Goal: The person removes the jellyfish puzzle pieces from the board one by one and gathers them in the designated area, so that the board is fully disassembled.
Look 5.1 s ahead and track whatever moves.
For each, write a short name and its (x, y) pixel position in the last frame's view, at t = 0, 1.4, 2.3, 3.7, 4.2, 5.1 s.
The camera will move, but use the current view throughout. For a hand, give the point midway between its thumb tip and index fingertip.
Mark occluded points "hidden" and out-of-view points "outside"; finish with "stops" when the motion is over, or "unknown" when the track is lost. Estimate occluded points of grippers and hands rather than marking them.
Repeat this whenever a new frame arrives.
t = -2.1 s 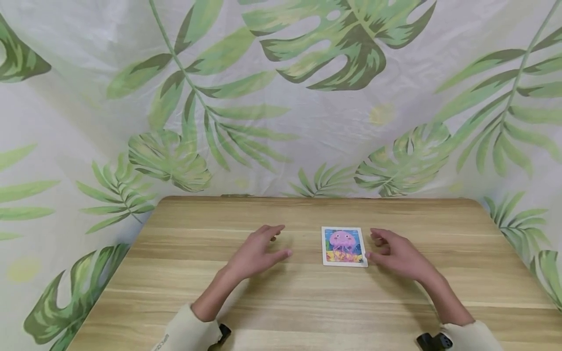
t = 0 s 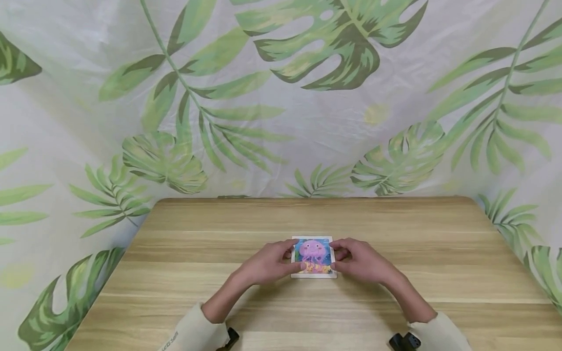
left hand: (292, 252) (284, 267) (287, 279) stops
right hand: (320, 254) (300, 242) (296, 243) (292, 246) stops

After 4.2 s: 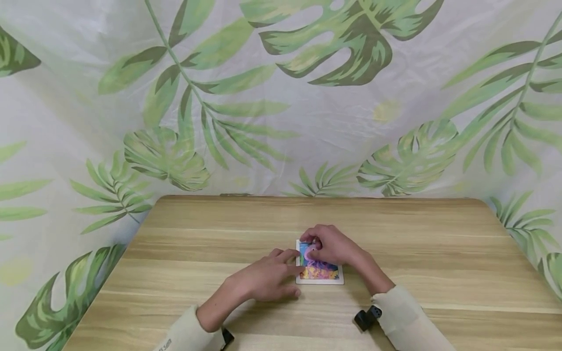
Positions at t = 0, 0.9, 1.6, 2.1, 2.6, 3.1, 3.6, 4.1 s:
blue and pink corner puzzle piece: (306, 249) (306, 247) (305, 247) (305, 246) (306, 246) (321, 245) (346, 244) (360, 245)
right hand: (294, 247) (294, 247) (293, 247) (296, 244) (297, 243) (313, 241) (336, 239) (348, 240)

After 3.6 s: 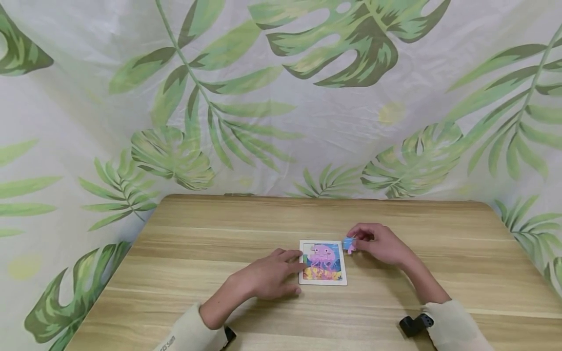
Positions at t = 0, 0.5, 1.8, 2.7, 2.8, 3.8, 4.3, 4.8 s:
blue and pink corner puzzle piece: (350, 245) (364, 246) (363, 250) hidden hidden hidden hidden hidden
right hand: (339, 240) (352, 241) (351, 248) (324, 242) (321, 243) (311, 248) stops

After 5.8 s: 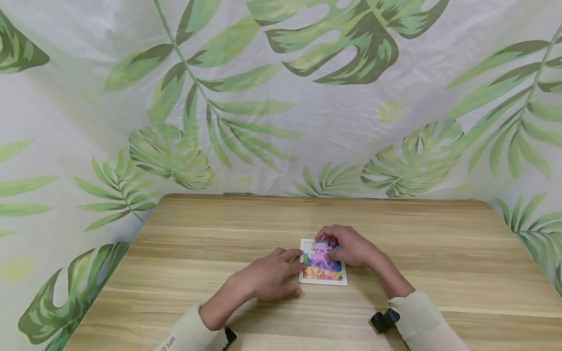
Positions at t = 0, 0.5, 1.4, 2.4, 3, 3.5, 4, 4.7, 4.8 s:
pink jellyfish-face puzzle piece: (321, 248) (321, 246) (353, 244) (384, 251) (382, 253) (380, 252) (380, 252) hidden hidden
right hand: (311, 247) (312, 241) (342, 239) (371, 248) (370, 250) (371, 248) (361, 244) (327, 245) (325, 246)

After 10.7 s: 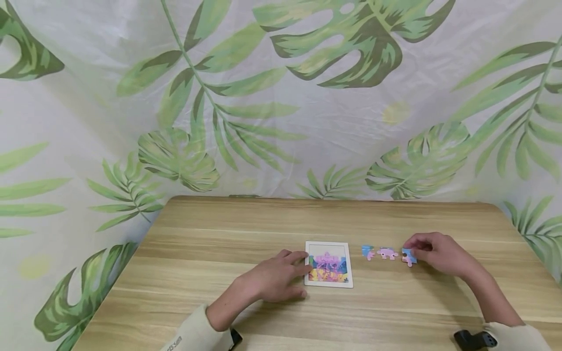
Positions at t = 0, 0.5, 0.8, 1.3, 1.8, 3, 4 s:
right hand: (394, 251) (393, 250) (395, 253) (395, 253) (386, 248) (315, 255) (308, 260)

